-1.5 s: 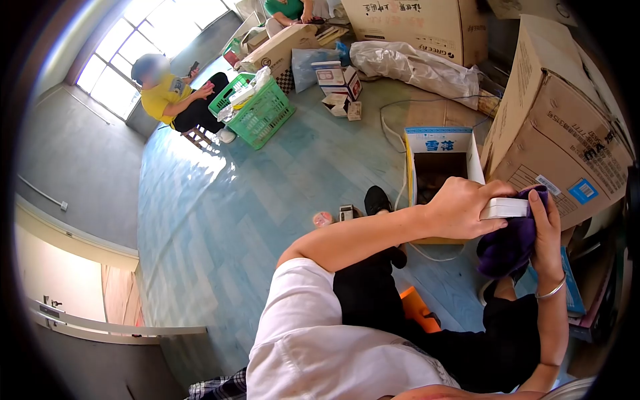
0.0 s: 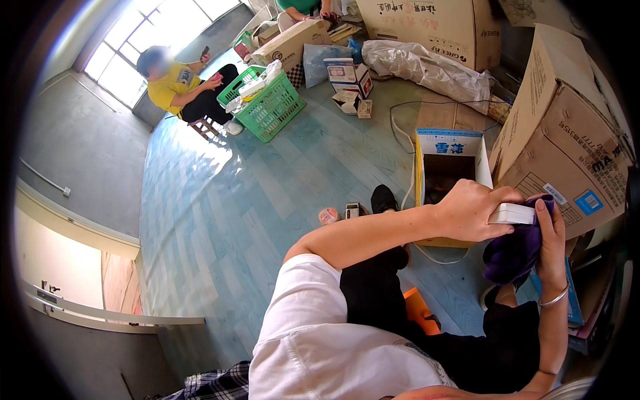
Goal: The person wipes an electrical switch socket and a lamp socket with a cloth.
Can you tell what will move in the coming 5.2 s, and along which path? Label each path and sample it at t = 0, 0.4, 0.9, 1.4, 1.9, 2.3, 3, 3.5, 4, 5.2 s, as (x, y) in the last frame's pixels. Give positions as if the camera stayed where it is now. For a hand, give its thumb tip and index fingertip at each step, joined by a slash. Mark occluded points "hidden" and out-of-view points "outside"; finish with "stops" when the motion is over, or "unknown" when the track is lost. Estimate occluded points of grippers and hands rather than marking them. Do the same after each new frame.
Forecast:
white electrical switch socket: (513, 214) (511, 210) (512, 218) (514, 200) (495, 213) (527, 214) (508, 212) (507, 216) (513, 190) (498, 177)
purple cloth: (515, 248) (533, 228) (536, 245) (563, 214) (534, 205) (561, 197) (539, 202) (535, 208) (554, 200) (531, 206)
left hand: (506, 231)/(515, 199) (510, 222)/(520, 192) (512, 230)/(525, 198) (517, 218)/(520, 188) (503, 202)/(512, 189) (525, 225)/(534, 197) (499, 203)/(516, 189) (501, 206)/(518, 192) (517, 204)/(513, 174) (500, 154)/(499, 152)
right hand: (541, 201)/(533, 201) (529, 214)/(537, 198) (540, 209)/(535, 212) (595, 203)/(572, 180) (527, 215)/(545, 179) (574, 193)/(571, 177) (535, 208)/(540, 175) (532, 211)/(535, 183) (562, 193)/(558, 177) (518, 219)/(538, 173)

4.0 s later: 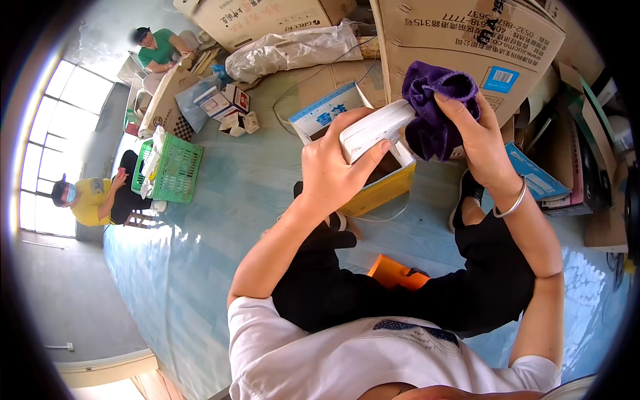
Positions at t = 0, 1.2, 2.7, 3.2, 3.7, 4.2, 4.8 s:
white electrical switch socket: (378, 130) (358, 126) (370, 157) (376, 148) (366, 152) (375, 153) (366, 154)
purple cloth: (438, 108) (410, 133) (407, 133) (414, 130) (404, 140) (412, 134) (405, 140)
left hand: (390, 142)/(370, 114) (335, 106)/(350, 99) (354, 125)/(376, 125) (356, 122)/(377, 126) (361, 126)/(378, 125) (356, 127)/(376, 131) (357, 126)/(376, 132)
right hand: (441, 96)/(430, 80) (403, 157)/(397, 94) (397, 156)/(397, 93) (399, 146)/(398, 100) (396, 163)/(398, 103) (403, 146)/(396, 102) (396, 154)/(396, 110)

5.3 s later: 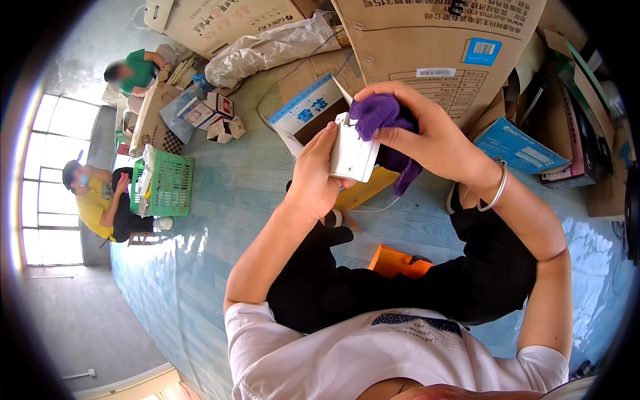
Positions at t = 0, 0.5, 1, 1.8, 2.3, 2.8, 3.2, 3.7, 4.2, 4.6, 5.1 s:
purple cloth: (386, 128) (401, 126) (391, 126) (402, 123) (391, 128) (410, 134) (406, 145) (403, 146) stops
left hand: (330, 123)/(351, 127) (325, 121)/(348, 121) (323, 120)/(347, 125) (323, 118)/(350, 117) (331, 127)/(351, 126) (338, 139)/(369, 129) (374, 175)/(374, 139) stops
right hand: (375, 139)/(359, 99) (383, 106)/(373, 94) (383, 125)/(366, 88) (402, 114)/(374, 92) (395, 159)/(366, 120) (386, 130)/(384, 104) (385, 151)/(378, 122) (383, 151)/(378, 124) stops

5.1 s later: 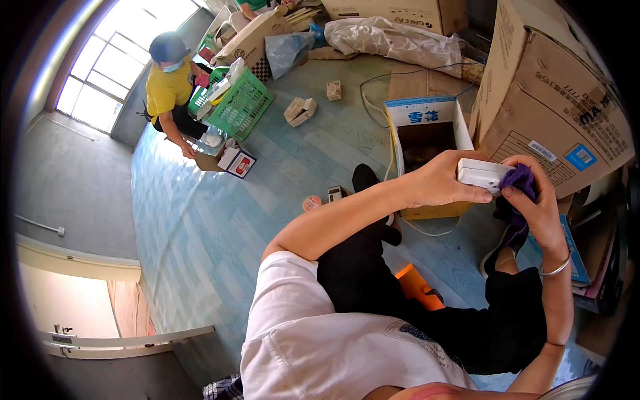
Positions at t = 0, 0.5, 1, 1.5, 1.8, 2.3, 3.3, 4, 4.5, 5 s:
white electrical switch socket: (485, 175) (484, 177) (483, 178) (483, 174) (483, 177) (484, 198) (481, 203) (486, 202) (486, 196) (486, 194)
purple cloth: (517, 195) (515, 198) (516, 199) (528, 197) (526, 197) (517, 200) (515, 198) (529, 207) (520, 195) (521, 194)
left hand: (491, 204)/(494, 177) (488, 206)/(494, 178) (488, 206)/(493, 176) (492, 198)/(494, 173) (488, 200)/(491, 173) (478, 218)/(492, 191) (483, 218)/(488, 193) (483, 218)/(495, 194) (479, 210)/(493, 189) (481, 208)/(493, 188)
right hand: (504, 189)/(507, 169) (502, 192)/(505, 170) (513, 178)/(506, 171) (534, 170)/(517, 158) (521, 182)/(513, 169) (504, 202)/(509, 191) (500, 205)/(508, 192) (521, 215)/(516, 200) (515, 202)/(513, 190) (517, 202)/(513, 189)

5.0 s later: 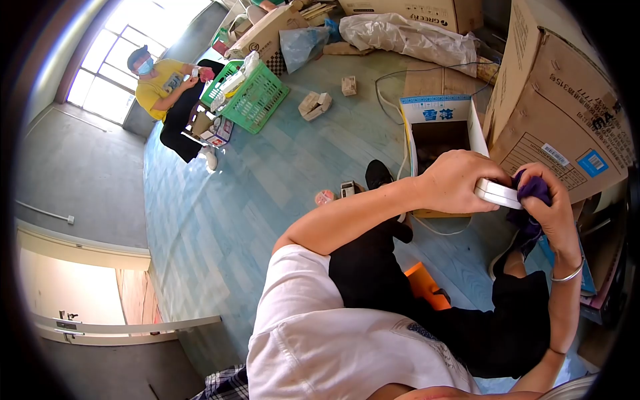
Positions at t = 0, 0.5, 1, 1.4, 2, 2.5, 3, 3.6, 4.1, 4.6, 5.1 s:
white electrical switch socket: (498, 194) (499, 194) (499, 197) (486, 194) (485, 200) (490, 209) (486, 211) (483, 196) stops
purple cloth: (533, 196) (533, 198) (531, 196) (519, 199) (518, 212) (523, 225) (516, 225) (506, 207) (507, 210) (509, 214) (516, 213)
left hand: (493, 208)/(505, 188) (492, 207)/(503, 187) (492, 210)/(503, 189) (487, 210)/(497, 185) (489, 221)/(494, 192) (488, 229)/(497, 199) (480, 230)/(488, 203) (476, 216)/(483, 191) (475, 219)/(482, 195) (476, 221)/(481, 198) (478, 216)/(487, 191)
right hand: (528, 203)/(525, 191) (531, 203)/(525, 190) (529, 204)/(523, 190) (503, 206)/(511, 188) (501, 219)/(508, 196) (505, 233)/(510, 205) (504, 233)/(505, 213) (494, 206)/(497, 195) (496, 208)/(497, 197) (497, 216)/(497, 200) (506, 212)/(502, 196)

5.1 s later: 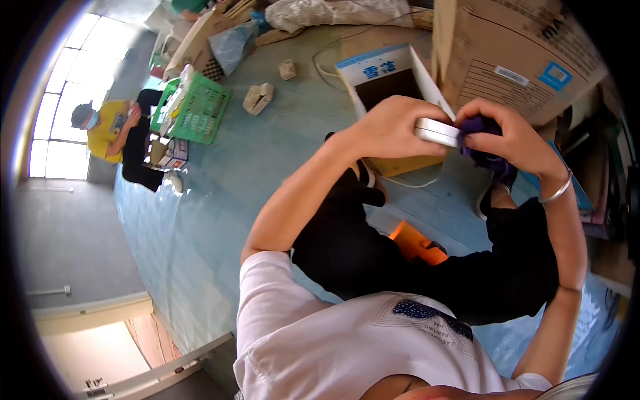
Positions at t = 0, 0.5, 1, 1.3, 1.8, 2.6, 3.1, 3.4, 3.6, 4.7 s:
white electrical switch socket: (438, 133) (440, 125) (439, 132) (445, 133) (440, 137) (437, 135) (435, 134) (431, 131) (431, 130) (441, 91)
purple cloth: (483, 140) (492, 127) (473, 123) (490, 128) (474, 128) (467, 142) (478, 140) (482, 137) (474, 129) (506, 122)
left hand: (442, 154)/(445, 127) (454, 145)/(453, 121) (455, 151)/(447, 130) (456, 151)/(454, 126) (463, 154)/(456, 133) (460, 165)/(456, 147) (451, 159)/(452, 135) (447, 154)/(449, 128) (454, 149)/(454, 125) (457, 109)/(449, 81)
right hand: (471, 141)/(462, 126) (480, 135)/(477, 120) (464, 128)/(466, 113) (479, 133)/(479, 121) (465, 135)/(473, 122) (458, 151)/(471, 132) (471, 153)/(473, 130) (474, 153)/(477, 130) (466, 145)/(475, 126) (492, 94)/(481, 99)

